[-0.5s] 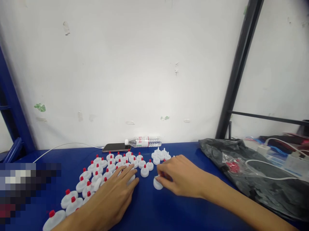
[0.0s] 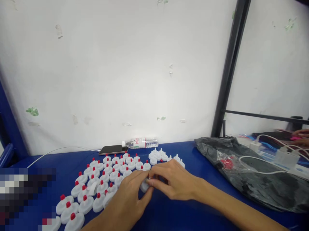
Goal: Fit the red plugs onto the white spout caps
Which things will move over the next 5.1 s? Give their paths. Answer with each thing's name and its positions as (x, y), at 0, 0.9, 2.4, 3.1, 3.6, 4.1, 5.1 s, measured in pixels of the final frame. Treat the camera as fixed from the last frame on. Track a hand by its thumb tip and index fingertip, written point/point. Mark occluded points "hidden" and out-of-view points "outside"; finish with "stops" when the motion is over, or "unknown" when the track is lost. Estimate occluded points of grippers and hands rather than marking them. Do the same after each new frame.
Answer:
white spout cap: (145, 185) (148, 187) (147, 188) (148, 189) (156, 172) (158, 192) (149, 191)
small red plug: hidden (161, 168) hidden hidden hidden (151, 188) (149, 184)
left hand: (151, 184)/(155, 183) (153, 191)/(151, 179) (153, 184)/(154, 170) (154, 189)/(160, 178) (151, 188)/(150, 205) (155, 230)/(171, 225) (151, 211)/(162, 201)
right hand: (151, 180)/(153, 182) (159, 173)/(159, 175) (148, 192)/(140, 186) (147, 193)/(137, 190) (153, 166)/(155, 172) (145, 183)/(149, 186) (159, 162)/(155, 160)

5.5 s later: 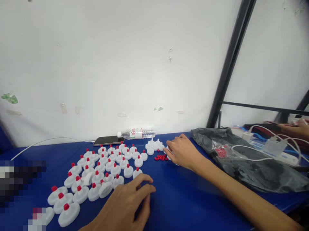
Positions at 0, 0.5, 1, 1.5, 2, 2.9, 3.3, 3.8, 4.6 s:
white spout cap: hidden (170, 147) (151, 181) (151, 184) (150, 182) (146, 181) (146, 182) (146, 186) (145, 187)
left hand: (146, 196)/(158, 193) (149, 195)/(160, 182) (154, 188)/(154, 178) (151, 191)/(155, 177) (152, 188)/(151, 175) (155, 181)/(159, 176) (158, 190)/(159, 179) (158, 190)/(158, 191) (155, 185)/(157, 178)
right hand: (165, 147)/(172, 151) (167, 144)/(173, 150) (153, 161)/(158, 171) (167, 159)/(168, 159) (155, 158)/(151, 158) (147, 194)/(144, 186) (148, 198)/(144, 190) (151, 200)/(148, 192) (154, 159)/(150, 159)

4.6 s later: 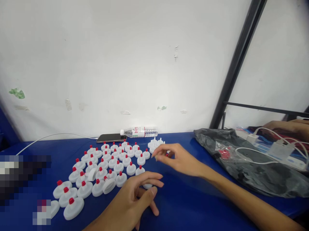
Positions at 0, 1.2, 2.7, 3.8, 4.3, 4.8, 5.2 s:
white spout cap: (148, 185) (150, 180) (150, 182) (151, 182) (150, 182) (149, 179) (147, 177)
small red plug: hidden hidden hidden hidden (158, 156) (156, 161) (155, 162)
left hand: (158, 184)/(160, 176) (159, 181)/(154, 175) (160, 182)/(157, 181) (160, 182)/(158, 184) (158, 181)/(157, 181) (158, 178)/(156, 180) (155, 173)/(156, 175)
right hand: (158, 158)/(153, 157) (159, 157)/(157, 153) (163, 158)/(161, 158) (162, 159)/(161, 160) (160, 156)/(159, 157) (158, 163)/(154, 162) (157, 166)/(156, 172)

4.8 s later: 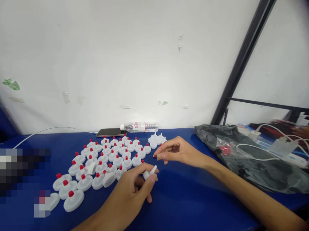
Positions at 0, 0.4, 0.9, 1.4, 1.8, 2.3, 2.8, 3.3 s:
white spout cap: (149, 174) (148, 171) (149, 173) (151, 176) (151, 177) (151, 178) (152, 179) (153, 179)
small red plug: (156, 156) (156, 157) (155, 161) (157, 168) (157, 171) (157, 173) (156, 175) hidden
left hand: (159, 172)/(157, 175) (155, 168)/(157, 170) (158, 171)/(157, 173) (161, 176)/(157, 164) (161, 182)/(156, 161) (162, 185)/(153, 157) (162, 188)/(154, 159) (165, 190)/(158, 158)
right hand: (159, 158)/(155, 157) (158, 161)/(157, 166) (158, 159)/(154, 165) (158, 165)/(152, 170) (159, 171)/(153, 177) (156, 169)/(147, 169) (153, 171)/(137, 168) (160, 174)/(139, 166)

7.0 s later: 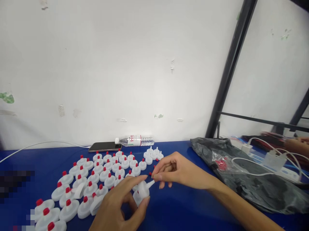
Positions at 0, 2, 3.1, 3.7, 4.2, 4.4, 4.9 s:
white spout cap: (144, 189) (156, 166) (175, 162) (154, 189) (149, 204) stops
left hand: (147, 194)/(146, 177) outside outside/(165, 218) (149, 212)/(154, 181) (146, 211)/(155, 190) stops
right hand: (155, 180)/(153, 179) (153, 162)/(151, 166) (171, 156)/(173, 158) (156, 183)/(154, 179) (162, 170)/(161, 168) (163, 170)/(163, 171) (167, 170)/(164, 171)

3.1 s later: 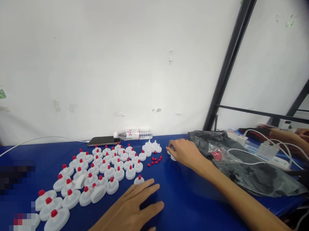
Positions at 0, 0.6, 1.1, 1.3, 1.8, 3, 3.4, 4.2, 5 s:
white spout cap: (172, 154) (151, 179) (147, 192) (147, 191) (147, 191) (144, 183) (144, 183) (144, 182) (143, 181)
small red plug: hidden hidden hidden (159, 160) (160, 161) (151, 173) (151, 173) (151, 172) (148, 172)
left hand: (145, 220)/(162, 203) (147, 199)/(151, 171) (144, 198)/(152, 180) (145, 197)/(152, 178) (145, 198)/(153, 179) (151, 185)/(148, 176) (151, 187)/(148, 176) (151, 185)/(148, 175) (151, 183)/(146, 175)
right hand: (169, 148)/(170, 150) (152, 173)/(151, 169) (160, 161)/(158, 160) (161, 161)/(160, 163) (164, 161)/(161, 163) (156, 179)/(153, 168) (155, 176)/(154, 167) (155, 174)/(153, 165) (154, 171)/(148, 159)

